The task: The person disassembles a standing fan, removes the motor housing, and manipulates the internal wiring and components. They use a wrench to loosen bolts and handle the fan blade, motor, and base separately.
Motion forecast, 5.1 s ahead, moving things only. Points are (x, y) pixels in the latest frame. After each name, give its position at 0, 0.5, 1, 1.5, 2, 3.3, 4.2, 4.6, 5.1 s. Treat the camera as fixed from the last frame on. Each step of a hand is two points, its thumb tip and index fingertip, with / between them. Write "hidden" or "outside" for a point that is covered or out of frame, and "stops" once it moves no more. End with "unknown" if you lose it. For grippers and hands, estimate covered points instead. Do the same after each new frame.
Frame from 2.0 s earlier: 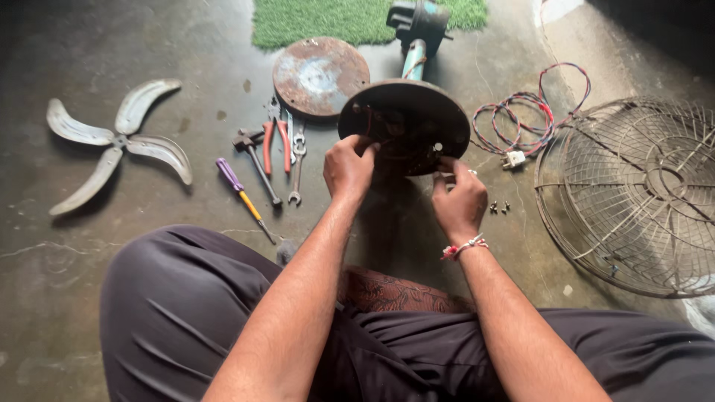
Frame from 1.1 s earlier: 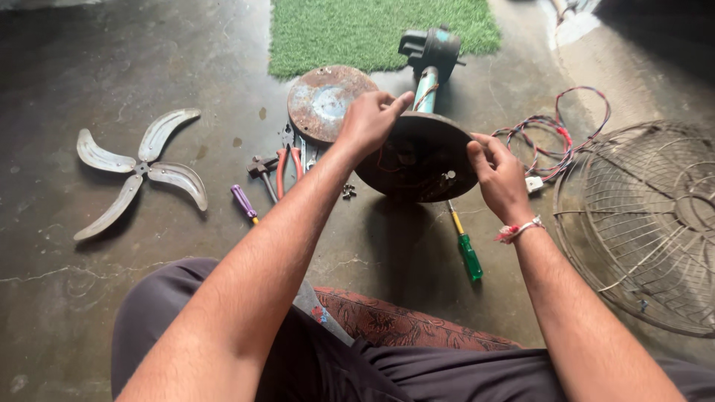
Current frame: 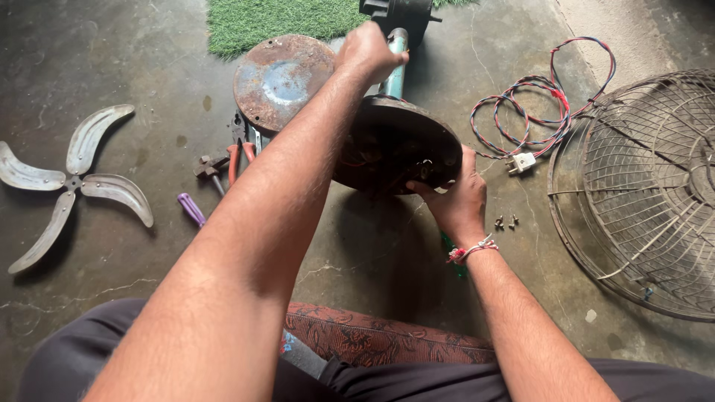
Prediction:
left hand: (406, 59)/(379, 53) (347, 77)/(335, 78) (328, 148)/(335, 176) (385, 198)/(383, 189) (396, 195)/(391, 184) (404, 179)/(396, 189) (404, 190)/(389, 181) (398, 188)/(386, 183) (403, 184)/(386, 185)
right hand: (409, 184)/(452, 148) (414, 192)/(451, 157) (438, 185)/(457, 184) (407, 188)/(422, 184) (412, 187)/(416, 183) (412, 173)/(451, 160) (406, 182)/(437, 162) (413, 179)/(437, 162) (415, 177)/(439, 166)

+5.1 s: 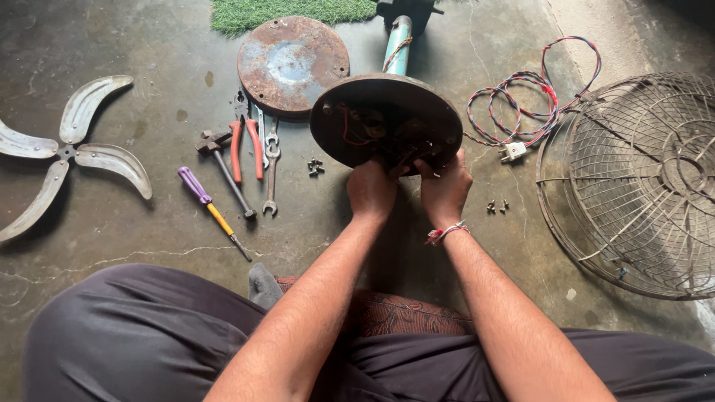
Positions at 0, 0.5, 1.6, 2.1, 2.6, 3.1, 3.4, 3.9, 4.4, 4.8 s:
blue fan stand with motor: (392, 84) (394, 85) (401, 89) (398, 81) (392, 84) (390, 89) (392, 89) (397, 85) (384, 83) (368, 71)
left hand: (405, 167)/(388, 169) (400, 174)/(389, 173) (393, 174)/(389, 168) (405, 113)/(395, 123) (385, 47)/(370, 48) (402, 17)/(380, 34) (404, 48)/(399, 48) (417, 44)/(396, 38) (408, 12)/outside (392, 50)/(356, 30)
right hand: (417, 162)/(440, 152) (417, 165)/(440, 153) (425, 168)/(442, 155) (418, 160)/(447, 146) (446, 99)/(441, 99) (395, 36)/(394, 60) (384, 51)/(380, 54) (387, 54)/(389, 41) (373, 25)/(388, 25) (343, 92)/(371, 60)

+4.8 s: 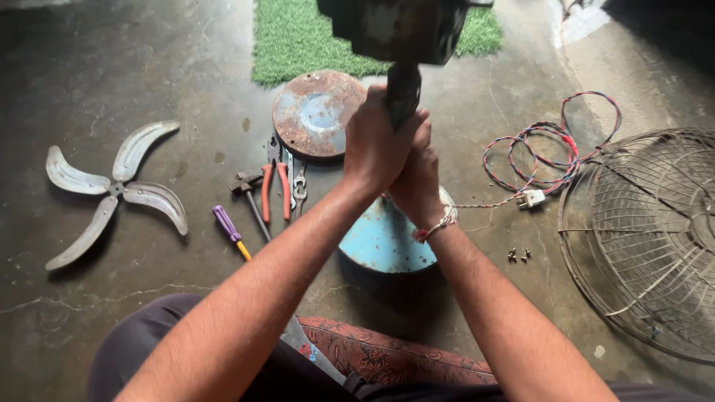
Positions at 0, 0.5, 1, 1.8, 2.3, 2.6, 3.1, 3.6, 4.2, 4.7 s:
blue fan stand with motor: (400, 128) (400, 143) (398, 154) (422, 176) (425, 175) (429, 175) (426, 173) (429, 157) stops
green-handled screwdriver: (465, 265) (465, 265) (481, 288) (486, 268) (490, 269) (485, 277) stops
left hand: (424, 113)/(391, 94) (423, 136)/(393, 116) (423, 143)/(391, 123) (447, 182)/(416, 155) (441, 194)/(420, 158) (445, 191)/(424, 154) (435, 200)/(420, 163) (397, 226)/(391, 193) (391, 266)/(383, 240) (397, 255)/(389, 224)
right hand: (375, 147)/(403, 119) (475, 238)/(485, 228) (481, 248)/(491, 246) (446, 240)/(457, 245) (445, 239)/(460, 243) (449, 235)/(466, 229) (457, 230)/(469, 220) (474, 239)/(485, 228) (483, 273)/(492, 257) (470, 275)/(479, 255)

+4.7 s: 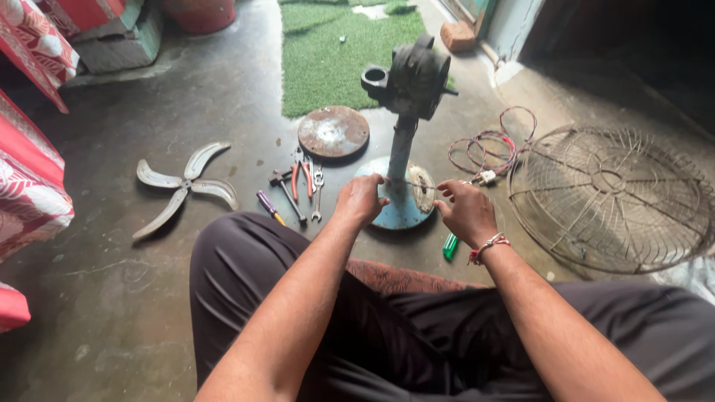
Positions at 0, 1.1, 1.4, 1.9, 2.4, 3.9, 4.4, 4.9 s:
steel wrench: (318, 174) (318, 174) (318, 174) (318, 174) (318, 174) (321, 165) (358, 156) (394, 142)
left hand: (388, 201)/(380, 181) (398, 121)/(395, 122) (392, 121)/(392, 124) (334, 145)/(323, 145) (299, 139)/(290, 136) (293, 143)/(289, 139) (343, 136)/(344, 140) (385, 123)/(384, 118)
right hand: (437, 202)/(441, 189) (426, 189)/(430, 180) (429, 206)/(436, 200) (358, 207)/(360, 201) (316, 177)/(318, 168) (328, 169)/(327, 172) (364, 164)/(365, 163) (396, 156)/(397, 156)

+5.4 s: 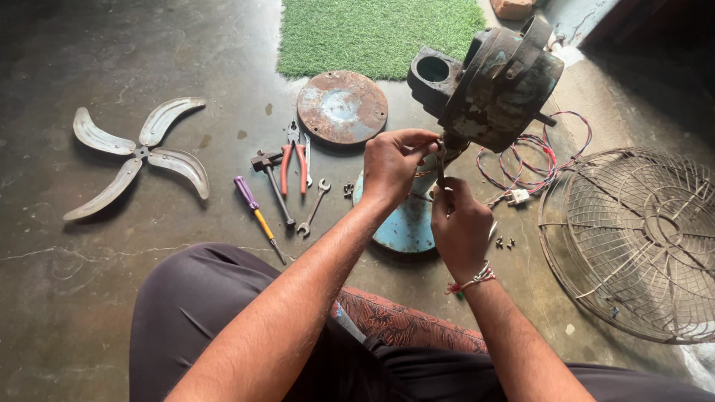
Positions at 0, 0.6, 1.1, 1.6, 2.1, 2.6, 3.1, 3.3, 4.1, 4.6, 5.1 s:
steel wrench: (440, 170) (448, 165) (451, 159) (451, 157) (452, 156) (446, 169) (445, 164) (451, 157) (448, 163) (450, 159) (464, 173)
right hand: (438, 189)/(444, 183) (451, 182)/(453, 173) (458, 178)/(457, 166) (458, 173)/(456, 168) (462, 168)/(459, 165) (444, 189)/(450, 184) (439, 184)/(447, 181) (451, 168)/(456, 170) (447, 178)/(453, 178) (453, 167)/(454, 169) (467, 188)/(468, 190)

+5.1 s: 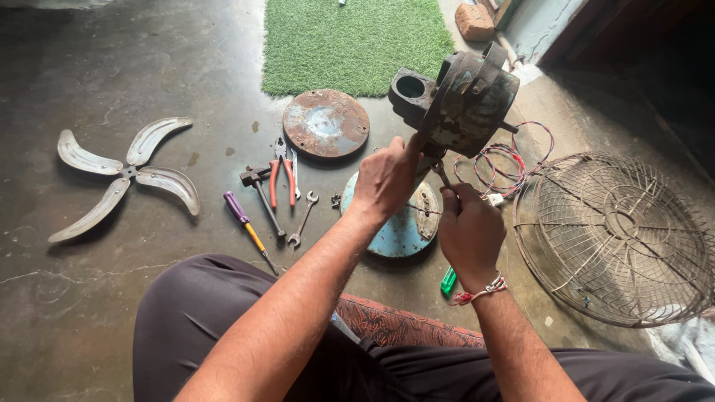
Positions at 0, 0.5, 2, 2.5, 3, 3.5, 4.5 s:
blue fan stand with motor: (432, 151) (430, 151) (430, 166) stops
left hand: (416, 157)/(418, 132) (422, 156)/(408, 144) (418, 160)/(406, 155) (421, 160)/(407, 150) (422, 163)/(407, 149) (418, 155)/(406, 161) (420, 165)/(412, 152)

